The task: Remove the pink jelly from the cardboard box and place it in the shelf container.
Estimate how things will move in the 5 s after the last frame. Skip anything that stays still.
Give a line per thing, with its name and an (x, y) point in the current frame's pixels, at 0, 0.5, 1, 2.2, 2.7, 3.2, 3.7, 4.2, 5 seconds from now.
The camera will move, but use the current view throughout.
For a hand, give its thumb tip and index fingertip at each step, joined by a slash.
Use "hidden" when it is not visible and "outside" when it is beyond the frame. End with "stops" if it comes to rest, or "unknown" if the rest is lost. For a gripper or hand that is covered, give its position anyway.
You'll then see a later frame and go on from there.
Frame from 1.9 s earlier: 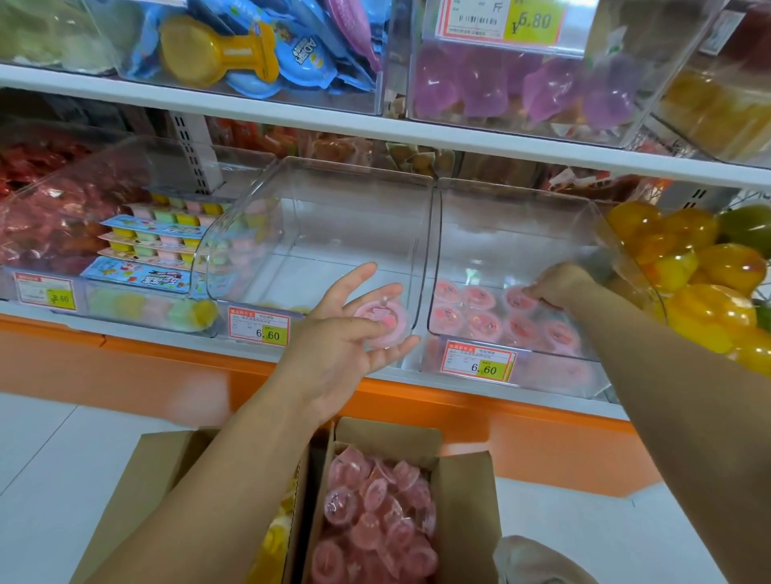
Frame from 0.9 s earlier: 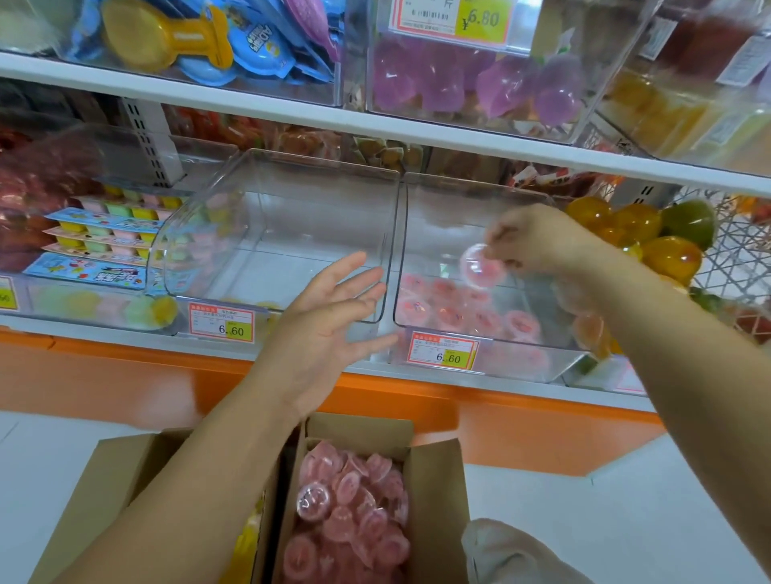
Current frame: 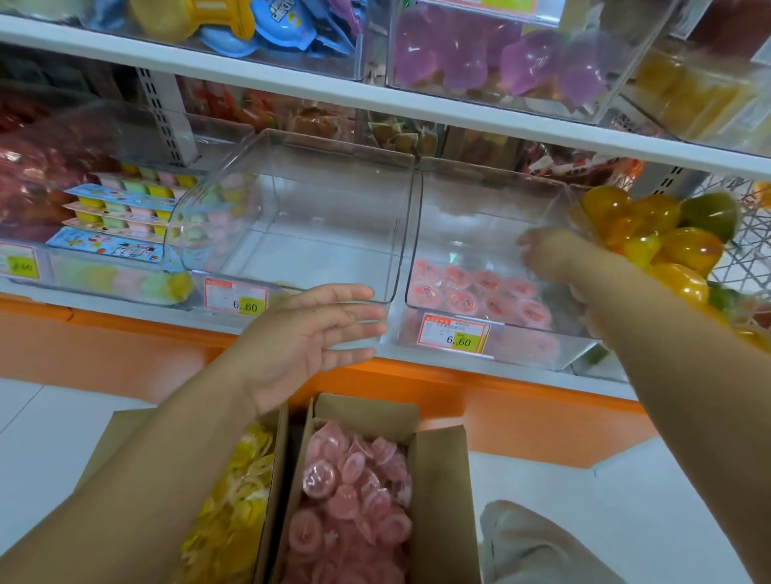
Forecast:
pink jelly cup: hidden hidden hidden hidden hidden (369, 529) (380, 500) (406, 447) (495, 261)
pink jelly cup: hidden hidden hidden hidden hidden (337, 529) (344, 512) (337, 456) (325, 312)
pink jelly cup: hidden hidden hidden hidden hidden hidden hidden (341, 406) (318, 269)
left hand: (356, 319)/(374, 296) (345, 482)/(353, 487) (332, 467)/(331, 479) (353, 462)/(343, 491) (355, 473)/(350, 499) (360, 464)/(362, 487) (358, 441)/(370, 463) (336, 383)/(362, 409) (316, 246)/(351, 271)
right hand: (525, 249)/(521, 240) (392, 495)/(385, 490) (383, 465)/(388, 466) (362, 465)/(365, 481) (357, 466)/(353, 488) (353, 465)/(345, 484) (358, 452)/(344, 458) (374, 411)/(374, 401) (453, 213)/(471, 239)

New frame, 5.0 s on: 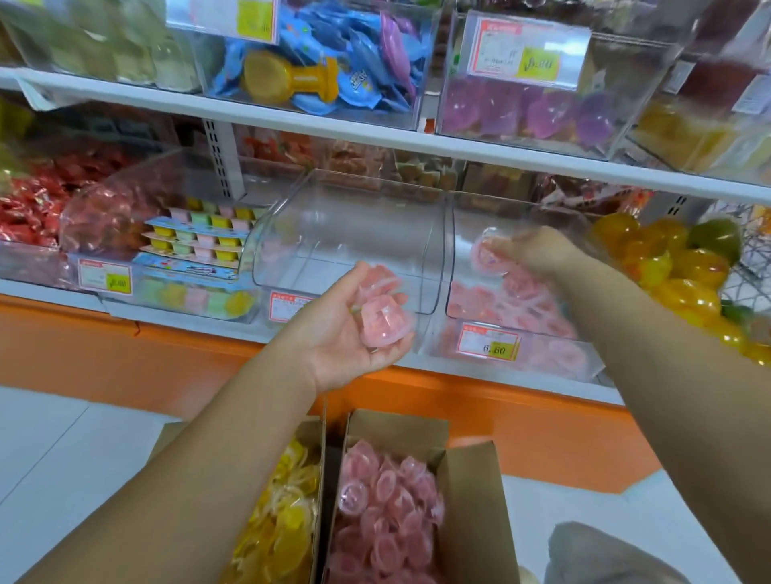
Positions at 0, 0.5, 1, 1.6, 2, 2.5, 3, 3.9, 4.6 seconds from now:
pink jelly cup: (490, 252) (460, 260) stops
pink jelly cup: (522, 283) (510, 266) (500, 252) (488, 273) hidden hidden hidden (484, 268) (484, 268)
pink jelly cup: hidden hidden hidden (471, 324) (471, 324) (480, 298) (486, 283) hidden hidden
pink jelly cup: (383, 321) (385, 286) (399, 281) (401, 283) (400, 283) (402, 285) (403, 282) (410, 282) (468, 236)
pink jelly cup: (377, 284) (379, 250) (395, 246) (398, 249) (396, 249) (397, 251) (399, 249) (406, 249) (428, 282)
left hand: (378, 264)/(404, 286) (376, 234)/(398, 251) (390, 230)/(413, 250) (393, 234)/(415, 255) (392, 234)/(411, 256) (393, 235)/(413, 254) (393, 234)/(412, 251) (404, 235)/(421, 251) (437, 245)/(450, 266)
right hand: (485, 240)/(499, 263) (453, 268)/(465, 279) (497, 232)/(488, 250) (472, 265)/(484, 275) (462, 268)/(467, 258) (485, 279)/(489, 282) (478, 272)/(492, 286) (497, 252)/(483, 247) (484, 223)/(477, 223)

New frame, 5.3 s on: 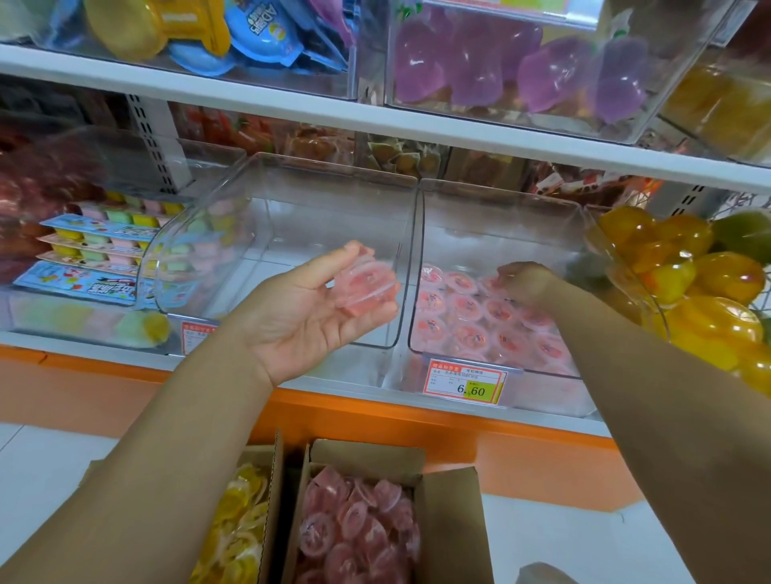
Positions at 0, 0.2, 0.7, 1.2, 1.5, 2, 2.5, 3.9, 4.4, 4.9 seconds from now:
pink jelly cup: (364, 283) (360, 269) (495, 253) (528, 290) (523, 293) (530, 293) hidden hidden hidden hidden
pink jelly cup: (372, 301) (371, 305) (379, 305) (376, 282) (378, 285) (383, 295) (408, 289) (431, 262) stops
left hand: (362, 247)/(383, 258) (351, 233)/(395, 259) (389, 251)/(396, 250) (371, 286)/(382, 230) (375, 290)/(385, 234) (376, 297)/(393, 240) (401, 296)/(408, 211) (331, 244)/(334, 208) (355, 254)/(357, 222) (338, 347)/(358, 337)
right hand: (503, 274)/(501, 266) (478, 240)/(470, 232) (494, 230)/(494, 235) (535, 279)/(535, 272) (527, 282)/(504, 276) (533, 259)/(523, 250) (422, 269)/(418, 275) (427, 275)/(412, 252) (488, 306)/(484, 284) (544, 272)/(515, 260)

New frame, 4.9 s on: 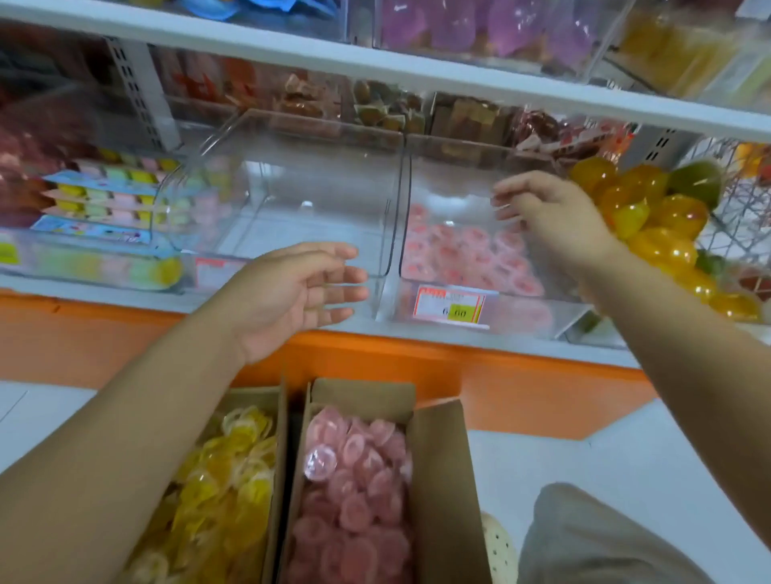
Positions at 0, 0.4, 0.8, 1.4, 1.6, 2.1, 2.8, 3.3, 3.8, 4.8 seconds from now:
handful of pink jelly cups: hidden hidden hidden hidden hidden hidden (359, 515) (383, 487) (383, 450) (409, 286)
pink jelly cup: hidden hidden hidden hidden hidden hidden hidden (362, 459) (353, 423) (320, 280)
pink jelly cup: hidden hidden hidden hidden hidden hidden hidden (341, 497) (336, 467) (319, 333)
left hand: (341, 262)/(357, 254) (372, 461)/(372, 464) (345, 493)/(330, 504) (341, 489)/(340, 505) (341, 485)/(332, 490) (345, 463)/(342, 473) (348, 472)/(351, 483) (359, 435)/(369, 456) (347, 402)/(373, 424) (318, 259)/(348, 283)
right hand: (517, 202)/(492, 193) (387, 476)/(386, 472) (379, 510)/(388, 518) (375, 508)/(374, 521) (360, 493)/(363, 499) (366, 469)/(365, 501) (351, 467)/(341, 483) (374, 441)/(358, 457) (366, 408)/(352, 415) (390, 271)/(380, 252)

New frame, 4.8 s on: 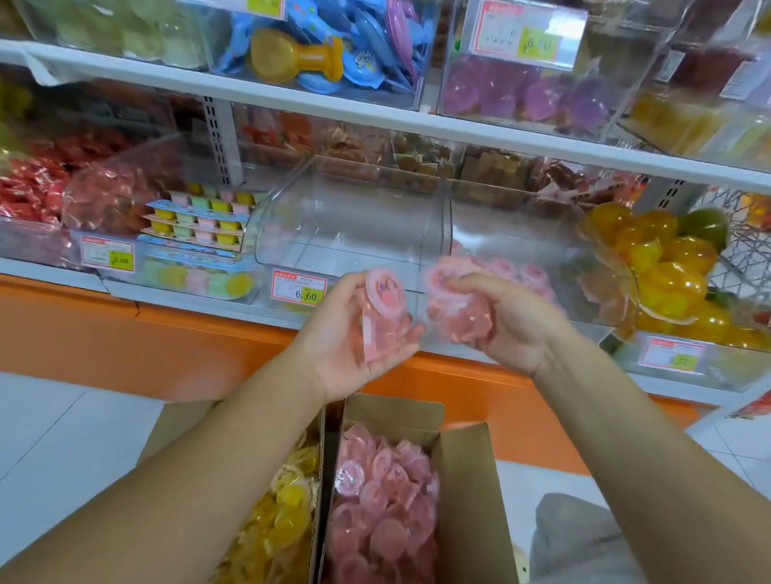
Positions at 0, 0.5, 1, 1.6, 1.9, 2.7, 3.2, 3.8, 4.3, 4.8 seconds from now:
handful of pink jelly cups: (458, 301) (501, 237) (480, 247) (488, 256) (490, 255) (488, 259) (489, 255) (489, 247) (488, 238) (488, 238)
pink jelly cup: (384, 293) (379, 227) (390, 230) (396, 233) (397, 234) (397, 237) (398, 237) (435, 239) (521, 232) (529, 251)
pink jelly cup: hidden (390, 259) (402, 259) (406, 263) (409, 263) (409, 267) (410, 267) (411, 261) (412, 255) (409, 253)
pink jelly cup: (381, 337) (371, 274) (381, 271) (387, 274) (389, 276) (388, 280) (388, 280) (417, 279) (402, 277) (396, 275)
left hand: (385, 276)/(406, 297) (367, 209)/(396, 232) (380, 211)/(407, 234) (385, 212)/(412, 236) (386, 215)/(414, 239) (387, 217)/(414, 244) (387, 218)/(414, 243) (424, 209)/(445, 244) (420, 217)/(427, 231) (419, 223)/(420, 231)
right hand: (443, 288)/(433, 273) (494, 230)/(501, 227) (474, 237)/(486, 249) (505, 247)/(500, 250) (511, 249)/(511, 244) (495, 265)/(499, 243) (466, 265)/(467, 246) (455, 224)/(438, 204) (520, 224)/(529, 225) (531, 243)/(534, 243)

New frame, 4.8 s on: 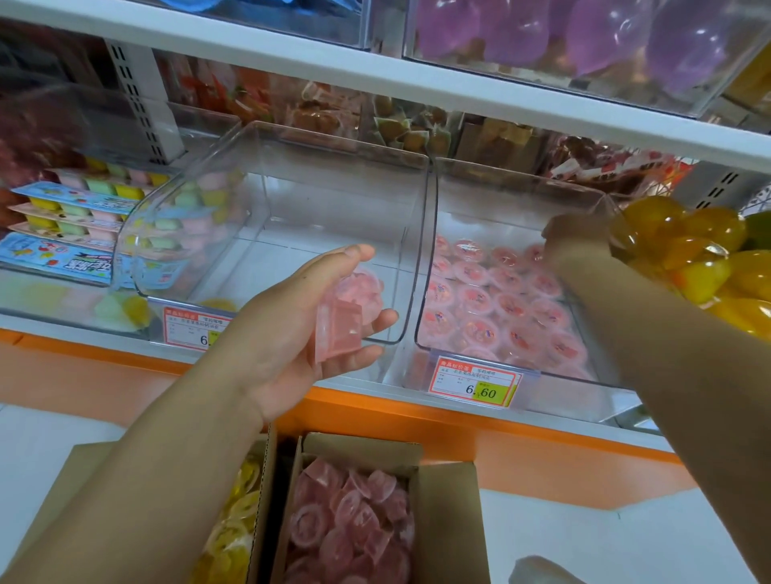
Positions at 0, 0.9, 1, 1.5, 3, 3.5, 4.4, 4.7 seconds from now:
pink jelly cup: (359, 294) (370, 320) (388, 327) (466, 292) hidden hidden hidden hidden
pink jelly cup: (337, 330) (336, 350) (347, 358) (347, 354) (505, 323) (503, 344) hidden hidden
left hand: (372, 253)/(382, 252) (373, 283)/(393, 269) (382, 289)/(404, 282) (376, 286)/(384, 276) (351, 336)/(373, 323) (338, 381)/(359, 380) (334, 538)/(327, 549) (321, 511)/(314, 527)
right hand: (543, 245)/(546, 244) (495, 250)/(482, 247) (448, 295)/(431, 279) (485, 298)/(487, 291) (508, 318)/(518, 316) (501, 349)/(498, 348) (401, 531)/(391, 567) (391, 518)/(398, 525)

